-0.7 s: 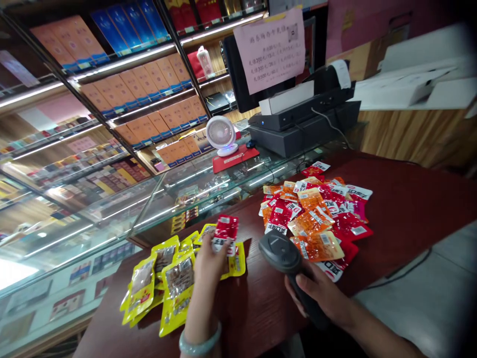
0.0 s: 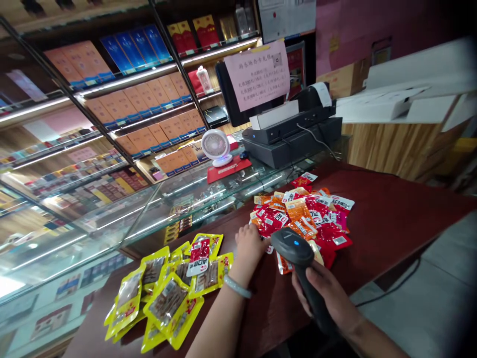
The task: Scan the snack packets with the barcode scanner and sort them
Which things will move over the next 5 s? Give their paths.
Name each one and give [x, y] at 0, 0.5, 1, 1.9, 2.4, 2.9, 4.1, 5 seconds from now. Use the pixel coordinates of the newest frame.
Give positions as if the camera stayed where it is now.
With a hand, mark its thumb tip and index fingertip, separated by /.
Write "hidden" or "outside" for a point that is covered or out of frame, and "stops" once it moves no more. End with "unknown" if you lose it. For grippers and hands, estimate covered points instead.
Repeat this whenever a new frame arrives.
black handheld barcode scanner: [302, 266] [284, 259] [285, 266] [288, 260] [289, 261] [285, 266] [287, 263] [321, 273]
red snack packet: [262, 233] [248, 242] [234, 244] [213, 254] [213, 254] [213, 254] hidden hidden
orange snack packet: hidden hidden hidden [258, 221] [253, 231] hidden [217, 245] [217, 245]
red snack packet: hidden hidden hidden [268, 219] [268, 219] [268, 219] [252, 218] [238, 256]
left hand: [267, 237]/[258, 232] [252, 247]/[241, 241] [234, 243]/[226, 243] [261, 230]/[250, 228] [249, 245]/[244, 233] unknown
right hand: [303, 268]/[296, 275] [286, 260]/[283, 269] [285, 270]/[281, 273] [289, 262]/[284, 269] [289, 262]/[284, 268] [288, 270]/[284, 279] [289, 266]/[283, 272] [330, 287]/[312, 287]

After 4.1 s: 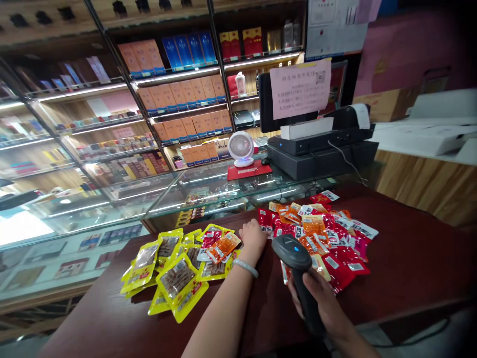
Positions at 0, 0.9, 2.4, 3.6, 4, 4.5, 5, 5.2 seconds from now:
black handheld barcode scanner: [299, 271] [336, 289] [353, 328] [327, 331] [354, 340] [368, 332] [333, 317] [325, 303]
red snack packet: [266, 222] [247, 254] [249, 255] hidden hidden hidden hidden hidden
orange snack packet: hidden [297, 272] [233, 249] hidden [220, 259] stops
orange snack packet: hidden hidden [308, 252] [260, 250] [258, 256] [258, 256] hidden hidden
red snack packet: hidden hidden [340, 268] [340, 268] [340, 268] [311, 269] [259, 294] [259, 294]
left hand: [268, 232]/[257, 227] [240, 255]/[234, 248] [241, 251]/[231, 239] [244, 250]/[239, 248] [304, 272]/[294, 262] [290, 282]/[284, 274] [245, 256]/[235, 248] [274, 245]/[266, 236]
right hand: [302, 274]/[293, 280] [345, 303]/[322, 301] [364, 340]/[349, 352] [343, 345]/[316, 333] outside/[347, 354] [380, 347]/[365, 357] [341, 329]/[327, 328] [332, 310]/[317, 305]

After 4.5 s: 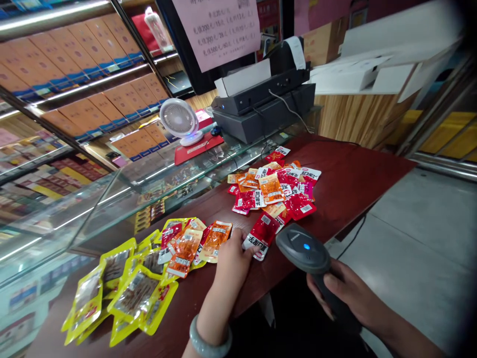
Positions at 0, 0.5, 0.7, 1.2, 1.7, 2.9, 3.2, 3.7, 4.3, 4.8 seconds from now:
black handheld barcode scanner: [313, 266] [286, 267] [279, 257] [282, 246] [262, 259] [272, 250] [267, 251] [276, 248] [275, 242] [281, 242]
red snack packet: [261, 235] [199, 284] stops
red snack packet: [249, 200] [249, 200] [249, 200] [247, 208] [221, 228] [165, 262] [165, 262] [165, 262] [165, 262] hidden
magenta snack packet: hidden hidden hidden hidden [243, 205] [234, 219] [232, 223] [189, 236] [193, 240] [193, 240]
orange snack packet: hidden hidden hidden hidden hidden hidden hidden [243, 221] [241, 221] [203, 234]
left hand: [254, 247]/[247, 242] [205, 243]/[194, 239] [233, 220]/[225, 213] [233, 205]/[233, 207] [203, 224]/[207, 227] [236, 236]/[225, 217] [236, 239]/[224, 219] [229, 231]/[215, 220] [241, 236]/[231, 225] [203, 247]/[191, 235]
right hand: [321, 276]/[313, 284] [291, 278]/[283, 276] [283, 264]/[275, 260] [285, 252]/[276, 248] [266, 270]/[258, 267] [276, 258]/[267, 257] [272, 260]/[265, 261] [278, 254]/[277, 262] [278, 249]/[277, 256] [287, 249]/[278, 248]

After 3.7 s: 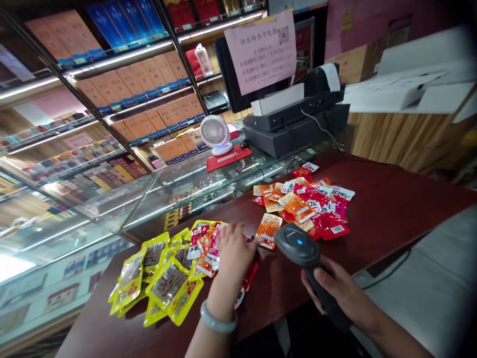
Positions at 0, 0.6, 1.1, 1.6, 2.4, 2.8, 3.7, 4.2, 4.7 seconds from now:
black handheld barcode scanner: [307, 262] [305, 256] [312, 257] [326, 251] [321, 252] [304, 258] [331, 267] [310, 269] [316, 274]
orange snack packet: [268, 231] [267, 230] [230, 237] hidden hidden hidden hidden hidden hidden
orange snack packet: hidden hidden hidden [291, 202] [281, 210] [271, 223] [258, 215] stops
red snack packet: hidden hidden hidden hidden hidden hidden [287, 206] [274, 216] [248, 226]
left hand: [255, 238]/[241, 225] [266, 245]/[256, 233] [229, 249]/[218, 236] [295, 209]/[281, 212] [278, 221]/[270, 209] [268, 237]/[262, 226] [282, 209]/[274, 210] [258, 219]/[258, 219] [249, 222]/[244, 223]
right hand: [310, 267]/[307, 277] [310, 263]/[306, 271] [320, 264]/[307, 263] [332, 256]/[322, 262] [326, 258]/[319, 265] [311, 266]/[304, 271] [337, 274]/[323, 266] [318, 275]/[304, 271] [323, 284]/[312, 279]

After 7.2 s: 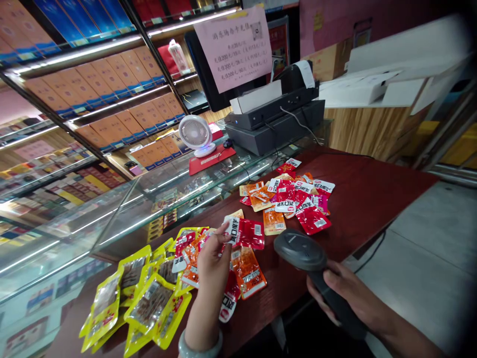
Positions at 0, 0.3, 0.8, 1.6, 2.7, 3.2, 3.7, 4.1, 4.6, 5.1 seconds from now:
black handheld barcode scanner: [311, 266] [316, 263] [323, 265] [309, 274] [314, 252] [300, 248] [311, 252] [341, 257] [326, 272] [297, 268]
red snack packet: [244, 233] [219, 238] [221, 215] stops
orange snack packet: [274, 221] [274, 221] [276, 222] [255, 227] stops
orange snack packet: hidden hidden hidden [255, 199] [253, 194] [248, 223] [224, 235] [216, 231] stops
red snack packet: hidden hidden hidden hidden hidden [285, 242] [285, 242] [298, 240] [272, 226] [241, 229]
left hand: [225, 243]/[228, 242] [217, 232]/[222, 228] [277, 225]/[260, 219] [246, 229]/[241, 229] [254, 194]/[251, 199] [240, 222]/[232, 227] [212, 230]/[206, 231] [288, 239]/[288, 222] [265, 225]/[260, 220] [236, 229]/[232, 225]
right hand: [321, 272]/[310, 282] [327, 270]/[314, 278] [334, 271]/[322, 277] [319, 280]/[311, 285] [324, 257]/[304, 252] [306, 249]/[295, 254] [318, 255]/[307, 262] [349, 259]/[335, 268] [338, 279]/[329, 289] [305, 274]/[292, 273]

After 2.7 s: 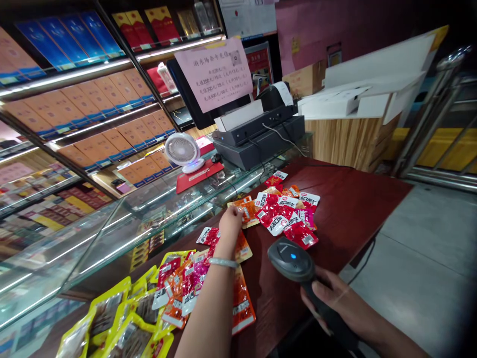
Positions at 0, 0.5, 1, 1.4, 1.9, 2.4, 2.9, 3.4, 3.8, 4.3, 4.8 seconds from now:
black handheld barcode scanner: [301, 276] [286, 273] [297, 278] [328, 281] [313, 300] [284, 298] [275, 265] [277, 263] [282, 256] [274, 262] [275, 257]
orange snack packet: [241, 211] [235, 246] [211, 260] [203, 255] [203, 255] [203, 255] [203, 255] [203, 255] [203, 255] [203, 255] hidden
red snack packet: hidden [270, 267] [270, 267] [284, 264] [258, 250] [226, 255] hidden hidden hidden hidden hidden
orange snack packet: hidden [246, 213] [246, 213] [246, 213] [246, 213] [246, 213] [246, 213] [246, 211] [246, 216] [235, 233] [228, 246]
left hand: [242, 211]/[239, 217] [225, 246]/[218, 252] [197, 257]/[190, 258] [277, 260]/[276, 241] [253, 246]/[248, 241] [223, 252]/[219, 248] [245, 218]/[236, 227] [248, 216]/[232, 218] [245, 219]/[239, 221] [232, 227]/[226, 229] [229, 219]/[224, 220]
right hand: [310, 283]/[293, 276] [292, 275]/[283, 280] [303, 283]/[295, 289] [334, 285]/[323, 293] [325, 309]/[319, 319] [290, 307]/[280, 303] [279, 266]/[273, 270] [282, 263]/[274, 264] [282, 254]/[276, 254] [276, 260]/[273, 264] [277, 255]/[273, 258]

